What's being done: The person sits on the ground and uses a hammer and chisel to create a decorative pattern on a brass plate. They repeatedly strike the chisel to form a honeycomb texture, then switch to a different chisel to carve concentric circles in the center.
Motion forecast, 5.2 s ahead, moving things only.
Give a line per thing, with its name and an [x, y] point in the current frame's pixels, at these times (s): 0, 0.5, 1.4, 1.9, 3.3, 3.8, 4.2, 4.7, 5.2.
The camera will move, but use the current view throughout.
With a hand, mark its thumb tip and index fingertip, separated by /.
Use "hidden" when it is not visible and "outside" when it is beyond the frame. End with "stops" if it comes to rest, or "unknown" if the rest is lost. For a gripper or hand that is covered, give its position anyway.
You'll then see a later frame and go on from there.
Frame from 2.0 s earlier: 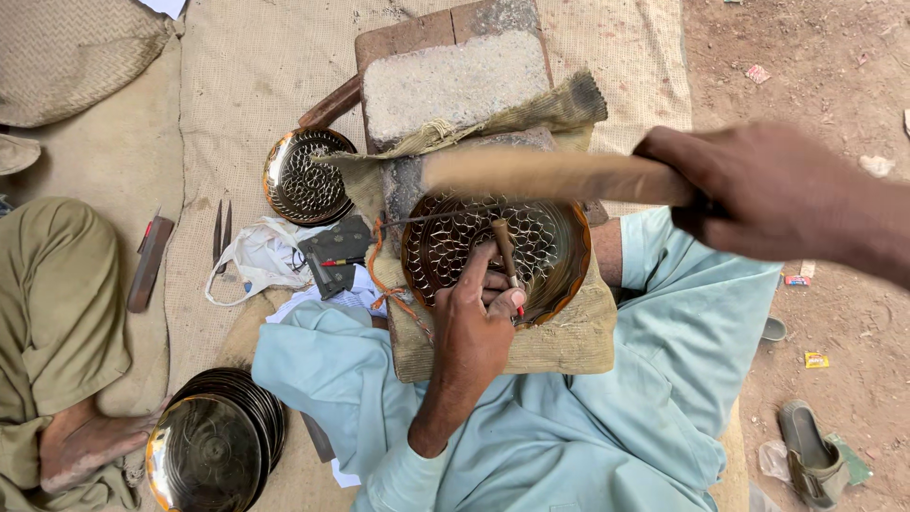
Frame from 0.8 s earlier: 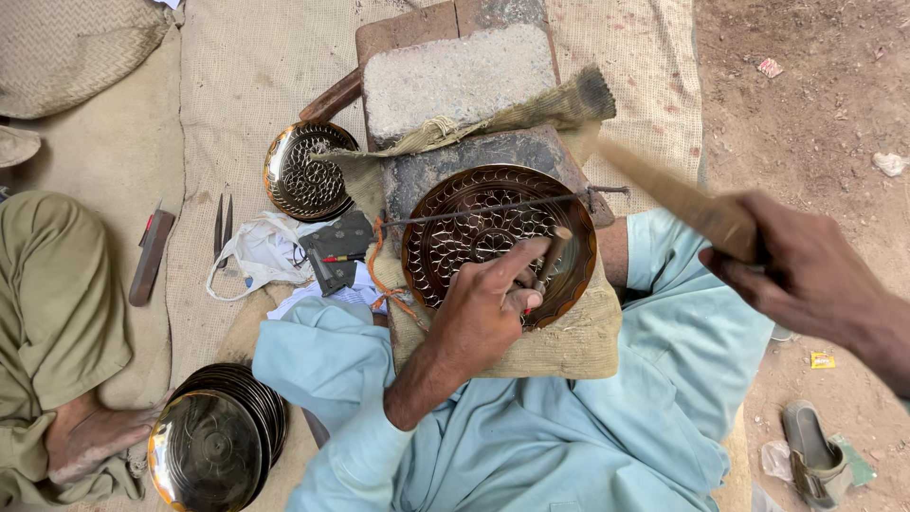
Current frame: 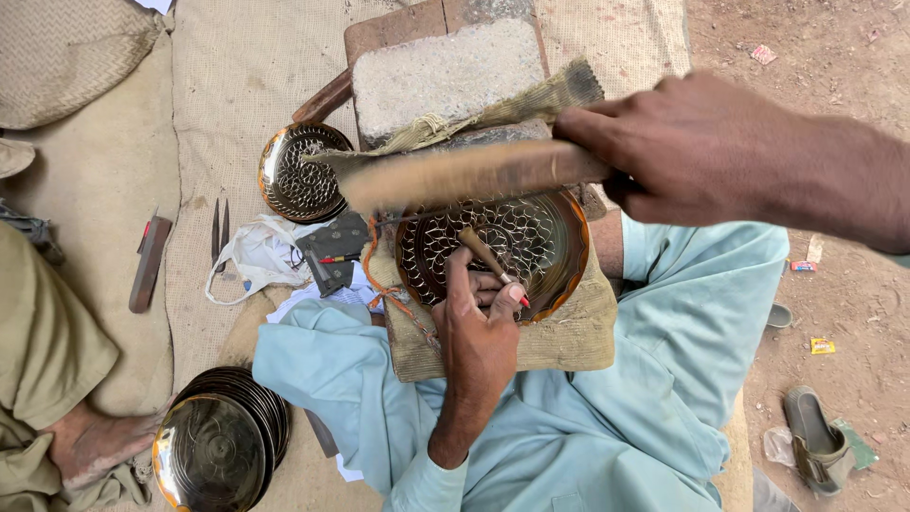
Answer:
wooden mallet stick: [483, 174] [624, 212] [736, 265] [690, 183] [599, 213] [555, 181] [590, 223] [709, 267] [659, 216]
small chisel with red tip: [491, 262] [536, 261] [588, 278] [557, 256] [556, 266] [436, 261] [482, 241] [558, 291] [535, 266]
left hand: [519, 289]/[482, 245] [538, 287]/[532, 231] [556, 301]/[613, 253] [547, 284]/[563, 233] [545, 298]/[560, 238] [459, 288]/[439, 247] [489, 290]/[484, 232] [527, 313]/[569, 275] [517, 299]/[535, 248]
right hand: [632, 178]/[606, 147] [723, 251]/[715, 203] [717, 311]/[754, 291] [712, 259]/[716, 205] [680, 262]/[678, 213] [587, 263]/[594, 229] [602, 296]/[621, 256] [691, 305]/[717, 285] [663, 289]/[670, 242]

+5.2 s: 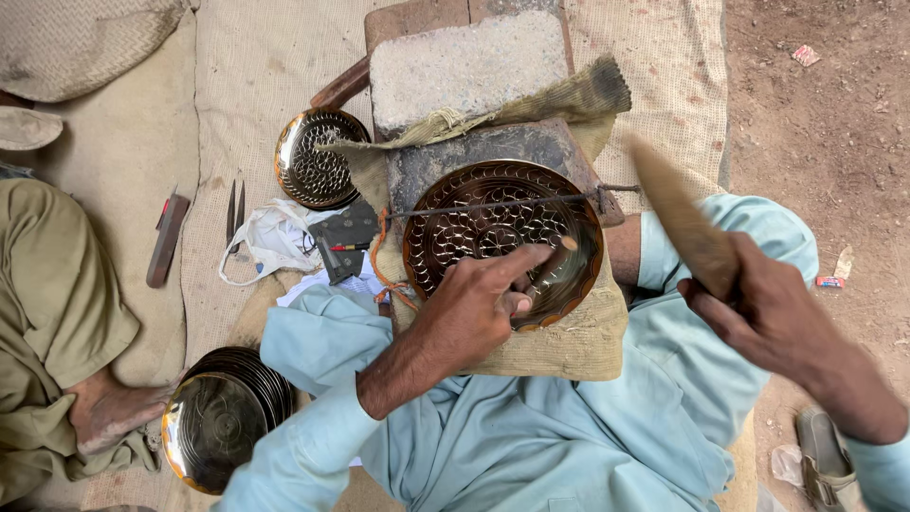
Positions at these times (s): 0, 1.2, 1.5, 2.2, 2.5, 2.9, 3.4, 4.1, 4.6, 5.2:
wooden mallet stick: [685, 220] [614, 224] [656, 273] [666, 243] [616, 157] [484, 109] [612, 200] [782, 251] [650, 164] [510, 179]
small chisel with red tip: [552, 267] [524, 269] [560, 273] [566, 271] [518, 250] [479, 266] [532, 259] [584, 278] [546, 255] [487, 269]
left hand: [530, 300]/[553, 248] [524, 296]/[517, 236] [540, 302]/[561, 251] [543, 298]/[571, 244] [521, 285]/[514, 231] [510, 284]/[472, 257] [531, 290]/[526, 232] [555, 304]/[598, 254] [536, 293]/[542, 238] [519, 291]/[485, 264]
right hand: [684, 297]/[695, 249] [706, 270]/[707, 233] [709, 337]/[727, 305] [711, 294]/[730, 257] [713, 249]/[699, 212] [623, 181]/[603, 132] [733, 224]/[728, 190] [736, 306]/[767, 279] [738, 243]/[732, 208] [643, 158]/[620, 130]

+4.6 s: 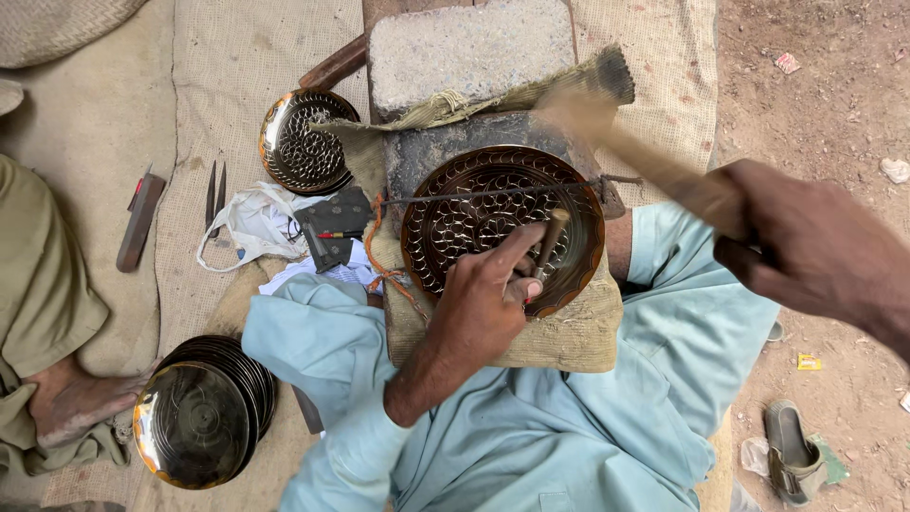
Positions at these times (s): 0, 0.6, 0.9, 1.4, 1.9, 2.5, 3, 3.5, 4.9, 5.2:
wooden mallet stick: [648, 161] [514, 169] [553, 182] [696, 202] [755, 251] [648, 208] [551, 119] [605, 119] [632, 143] [535, 172]
small chisel with red tip: [547, 247] [486, 260] [512, 257] [563, 251] [601, 275] [562, 260] [497, 256] [531, 239] [531, 241] [497, 254]
left hand: [536, 285]/[545, 230] [518, 283]/[485, 255] [523, 280]/[502, 228] [544, 288]/[561, 233] [567, 303]/[615, 255] [553, 282]/[570, 223] [528, 278]/[492, 245] [538, 277]/[527, 218] [540, 278]/[533, 232] [531, 271]/[493, 245]
right hand: [731, 241]/[726, 207] [650, 153]/[628, 123] [700, 170]/[680, 143] [743, 283]/[748, 245] [749, 291]/[785, 273] [722, 238]/[734, 181] [660, 162]/[650, 117] [733, 188]/[720, 161] [716, 211]/[718, 155] [674, 156]/[630, 113]

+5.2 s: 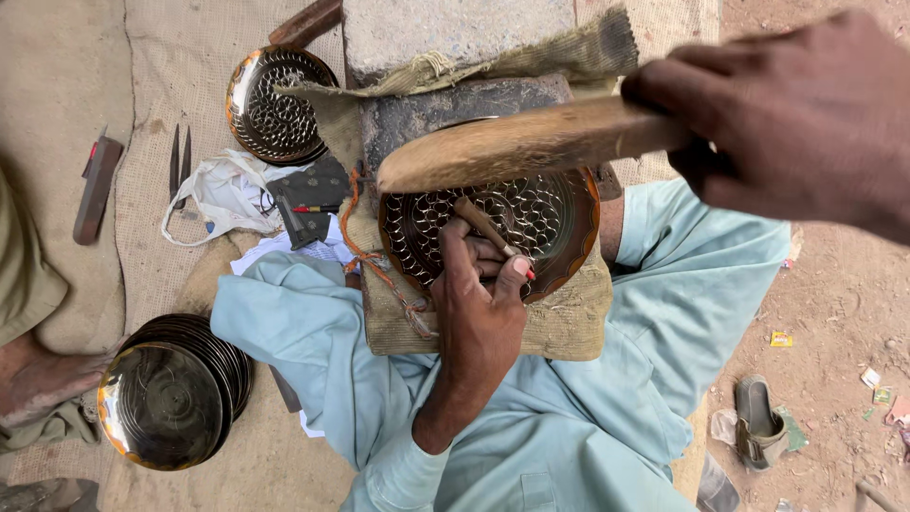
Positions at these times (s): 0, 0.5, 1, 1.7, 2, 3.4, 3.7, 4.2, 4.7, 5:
wooden mallet stick: [537, 145] [569, 147] [649, 182] [557, 135] [576, 205] [603, 193] [587, 196] [517, 153] [617, 177] [643, 253]
small chisel with red tip: [492, 236] [517, 227] [574, 239] [446, 227] [475, 165] [508, 239] [484, 246] [455, 245] [510, 233] [547, 250]
left hand: [528, 255]/[488, 225] [536, 257]/[515, 208] [552, 268]/[580, 204] [470, 258]/[440, 203] [490, 216]/[483, 153] [502, 272]/[505, 218] [498, 270]/[477, 217] [487, 269]/[440, 227] [509, 270]/[506, 209] [524, 277]/[557, 224]
right hand: [694, 134]/[649, 82] [694, 157]/[679, 111] [723, 243]/[738, 196] [604, 219]/[625, 186] [601, 274]/[619, 241] [681, 255]/[679, 202] [698, 234]/[685, 177] [657, 168]/[635, 122] [692, 237]/[693, 190] [678, 315]/[700, 271]

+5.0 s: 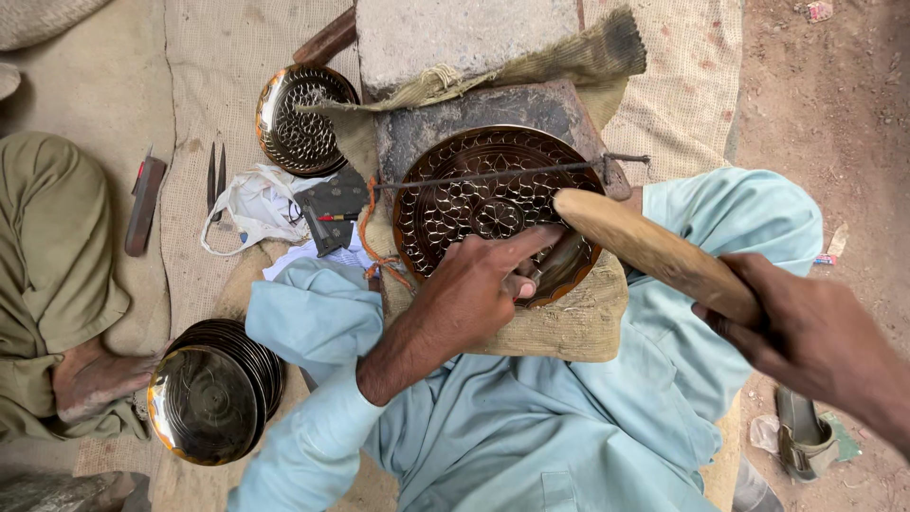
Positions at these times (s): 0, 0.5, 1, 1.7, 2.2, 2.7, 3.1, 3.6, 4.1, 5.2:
wooden mallet stick: [661, 256] [788, 234] [594, 190] [546, 176] [735, 197] [710, 272] [743, 242] [569, 162] [556, 152] [896, 218]
small chisel with red tip: [555, 256] [574, 266] [514, 251] [499, 253] [561, 246] [595, 268] [577, 258] [482, 255] [511, 237] [603, 272]
left hand: [533, 284]/[563, 230] [547, 288]/[588, 243] [515, 278]/[506, 223] [516, 268]/[485, 219] [546, 275]/[568, 214] [557, 299]/[606, 249] [550, 285]/[592, 231] [514, 274]/[474, 242] [527, 268]/[507, 213] [567, 302]/[626, 253]
right hand: [699, 319]/[722, 273] [725, 299]/[762, 261] [718, 221]/[704, 167] [700, 161]/[653, 120] [734, 289]/[752, 248] [716, 332]/[755, 292] [727, 284]/[753, 247] [690, 162]/[658, 98] [692, 154]/[666, 101] [768, 291]/[814, 259]

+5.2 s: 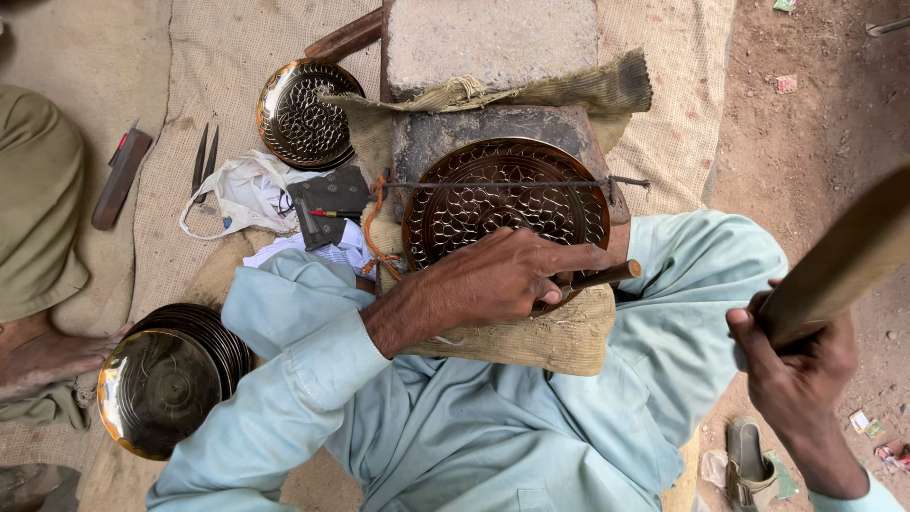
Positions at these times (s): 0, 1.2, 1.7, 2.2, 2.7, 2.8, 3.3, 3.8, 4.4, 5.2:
wooden mallet stick: [839, 259] [544, 114] [661, 224] [645, 159] [633, 202] [650, 215] [783, 282] [602, 201] [512, 175] [675, 272]
small chisel with red tip: [597, 277] [506, 241] [567, 251] [462, 222] [521, 201] [552, 238] [591, 281] [523, 247] [488, 250] [573, 261]
left hand: [560, 303]/[619, 261] [526, 273]/[503, 229] [554, 280]/[571, 223] [477, 258]/[460, 202] [512, 261]/[524, 193] [538, 277]/[565, 218] [560, 299]/[609, 271] [523, 272]/[524, 220] [510, 276]/[474, 230] [545, 286]/[583, 239]
right hand: [730, 314]/[770, 289] [697, 160]/[678, 124] [717, 274]/[745, 237] [616, 246]/[647, 228] [612, 282]/[640, 256] [631, 293]/[661, 257] [697, 324]/[725, 308] [681, 240]/[681, 196] [655, 169]/[629, 134] [696, 326]/[717, 297]

